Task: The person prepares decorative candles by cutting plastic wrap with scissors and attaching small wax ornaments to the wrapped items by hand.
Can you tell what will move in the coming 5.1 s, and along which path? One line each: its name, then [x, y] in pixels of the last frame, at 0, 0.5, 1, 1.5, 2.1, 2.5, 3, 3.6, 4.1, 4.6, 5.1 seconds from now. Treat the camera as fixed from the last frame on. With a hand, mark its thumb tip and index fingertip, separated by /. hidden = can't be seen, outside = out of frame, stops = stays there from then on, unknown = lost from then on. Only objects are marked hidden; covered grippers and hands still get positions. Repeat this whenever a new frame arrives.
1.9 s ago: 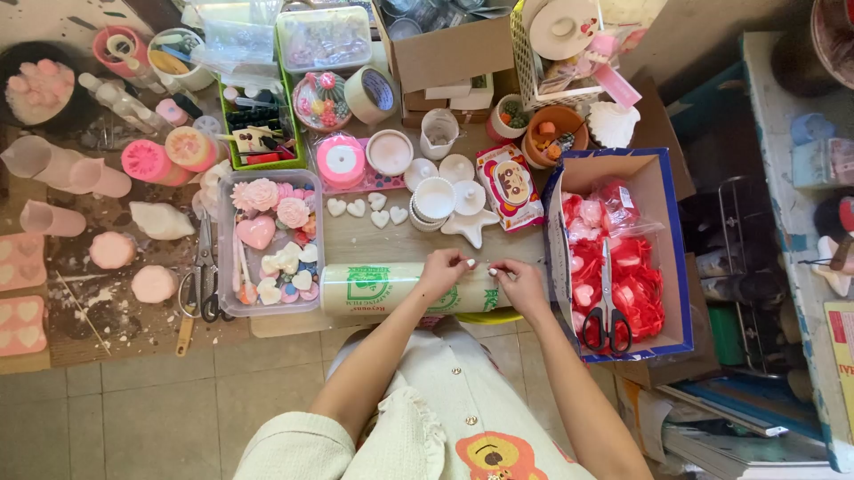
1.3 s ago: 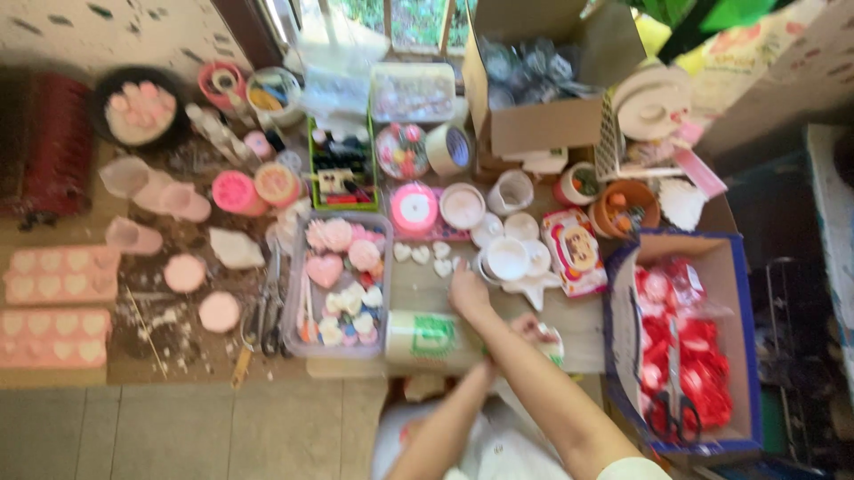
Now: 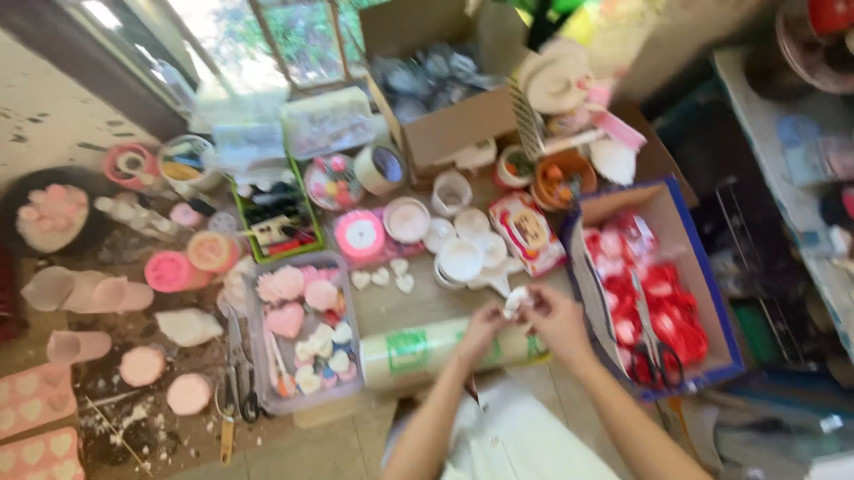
black-handled scissors: [650, 340] [650, 340] [650, 340] [650, 340] [650, 340] [650, 340] [663, 330] [716, 364] [606, 358] [588, 364] [609, 361]
small white wax heart: [516, 301] [530, 300] [528, 308] [527, 320] [523, 317] [528, 319] [526, 308] [526, 303] [527, 303] [526, 295] [539, 266]
left hand: [510, 318]/[511, 315] [533, 318]/[527, 319] [527, 308]/[525, 302] [524, 299]/[523, 295] [512, 303]/[517, 293] [523, 332]/[529, 313] [522, 314]/[524, 300] [520, 313]/[531, 300] [520, 308]/[530, 295] [520, 301]/[529, 290] [539, 271]/[539, 254]
right hand: [523, 309]/[524, 289] [535, 301]/[531, 289] [531, 315]/[523, 307] [527, 334]/[528, 316] [525, 327]/[524, 311] [533, 319]/[539, 306] [665, 354]/[685, 349] [717, 395]/[739, 367] [613, 380]/[605, 348] [578, 386]/[576, 355] [579, 368]/[589, 345]

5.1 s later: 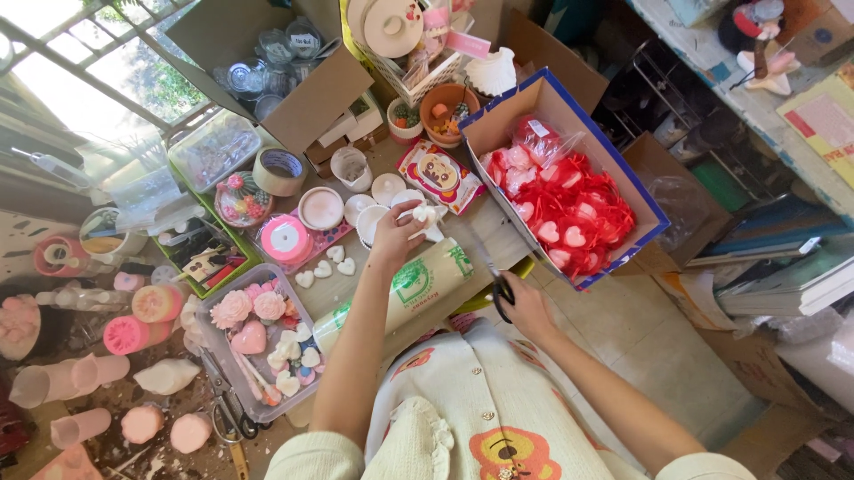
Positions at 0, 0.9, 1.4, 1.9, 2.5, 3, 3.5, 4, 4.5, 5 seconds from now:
black-handled scissors: [495, 277] [473, 242] stops
small white wax heart: [426, 216] [460, 238] [457, 240] [458, 289] [442, 273] [457, 283] [460, 288] [451, 278] [448, 256] [450, 266]
left hand: [425, 221]/[423, 205] [452, 246]/[450, 227] [445, 246]/[447, 229] [445, 287]/[460, 268] [438, 281]/[437, 264] [445, 292]/[442, 266] [449, 300]/[433, 260] [448, 295]/[445, 251] [445, 269]/[408, 212] [444, 276]/[412, 222]
right hand: [498, 295]/[502, 271] [483, 245]/[486, 248] [474, 252]/[479, 247] [461, 282]/[494, 251] [471, 249]/[484, 252] [466, 253]/[466, 259] [468, 266]/[443, 274] [485, 277]/[483, 251] [460, 277]/[467, 248] [478, 237]/[481, 232]

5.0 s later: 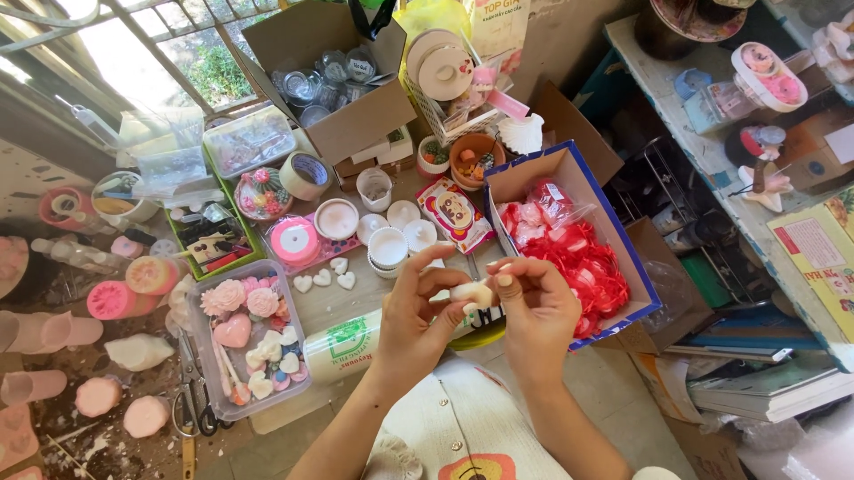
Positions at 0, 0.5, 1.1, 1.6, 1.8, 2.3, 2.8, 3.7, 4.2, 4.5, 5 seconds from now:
small white wax heart: [472, 295] [466, 299] [467, 322] [327, 319] [277, 351] [271, 357] hidden hidden hidden hidden hidden
left hand: [469, 303]/[449, 247] [461, 305]/[443, 256] [464, 330]/[472, 308] [318, 325]/[315, 319] [275, 357]/[260, 360] [296, 358]/[296, 359] [336, 372]/[330, 360] [317, 341]/[317, 339] [312, 321]/[319, 322] [316, 330]/[323, 332] [313, 323]/[312, 321]
right hand: [503, 273]/[506, 269] [481, 276]/[474, 275] [475, 300]/[460, 307] [479, 290]/[489, 280] [471, 304]/[484, 296] [469, 320]/[469, 312] [472, 318]/[472, 308] [468, 316]/[466, 305] [459, 310]/[464, 307] [366, 316]/[362, 306] [343, 296]/[351, 280]

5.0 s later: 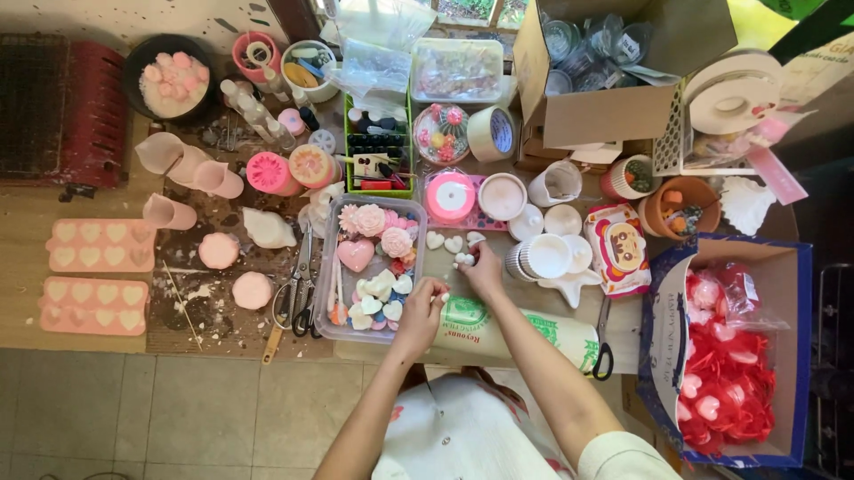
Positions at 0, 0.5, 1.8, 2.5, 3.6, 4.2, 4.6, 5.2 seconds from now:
black-handled scissors: [602, 341] [602, 341] [602, 341] [602, 341] [601, 368] [521, 414] [498, 381] [517, 357]
small white wax heart: [464, 259] [453, 289] [449, 301] stops
left hand: [443, 294]/[441, 290] [447, 279]/[446, 275] [444, 266]/[443, 264] [446, 318]/[453, 283] [450, 304]/[450, 296] [450, 295]/[449, 291] [448, 296]/[450, 291] [455, 303]/[456, 293]
right hand: [458, 264]/[471, 252] [454, 288]/[446, 280] [453, 303]/[442, 281] [455, 303]/[451, 289] [575, 396]/[595, 393] [535, 421]/[510, 439] [504, 373]/[488, 391] [531, 366]/[541, 340]

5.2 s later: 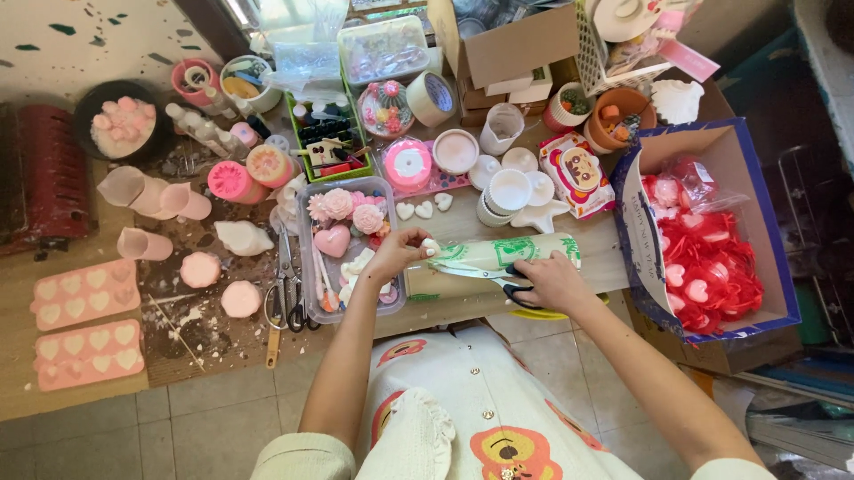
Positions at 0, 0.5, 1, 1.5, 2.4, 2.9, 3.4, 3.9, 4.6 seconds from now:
black-handled scissors: [494, 276] [470, 279] [587, 270] [605, 257] stops
small white wax heart: [430, 248] [422, 222] [460, 215] [505, 238] [523, 313] [523, 320] [523, 277] [527, 286] [526, 302]
left hand: [433, 253]/[433, 245] [422, 223]/[422, 219] [449, 210]/[455, 211] [490, 232]/[498, 230] [525, 296]/[519, 288] [524, 303]/[525, 298] [510, 271]/[516, 260] [521, 288]/[522, 272] [527, 314]/[524, 276]
right hand: [515, 295]/[521, 270] [492, 301]/[495, 282] [580, 290]/[594, 288] [525, 273]/[527, 258] [538, 307]/[540, 277] [531, 330]/[540, 305] [543, 300]/[545, 298] [548, 287]/[543, 284] [577, 308]/[573, 285]

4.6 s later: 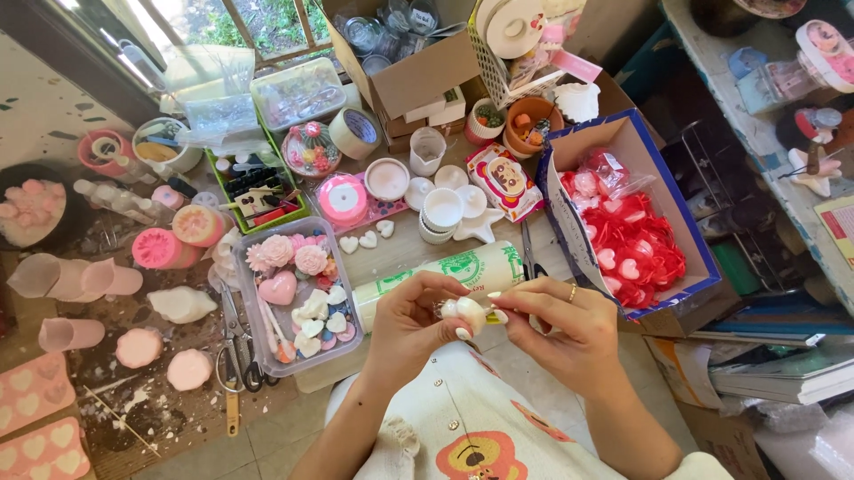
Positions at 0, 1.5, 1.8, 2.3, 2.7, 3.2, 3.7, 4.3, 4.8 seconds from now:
small white wax heart: [466, 316] [469, 296] [476, 279] [480, 293] [472, 293] [474, 302] [324, 311] hidden hidden
left hand: [470, 327]/[461, 291] [487, 314]/[464, 264] [482, 294]/[452, 244] [477, 306]/[470, 283] [471, 302]/[467, 280] [466, 306]/[471, 270] [328, 309]/[326, 303] [374, 307]/[360, 294] [423, 294]/[411, 279]
right hand: [510, 312]/[501, 292] [483, 302]/[481, 296] [495, 297]/[490, 284] [507, 278]/[506, 272] [488, 272]/[480, 270] [469, 290]/[452, 291] [543, 274]/[545, 275] [454, 275]/[448, 258] [430, 265]/[430, 261]

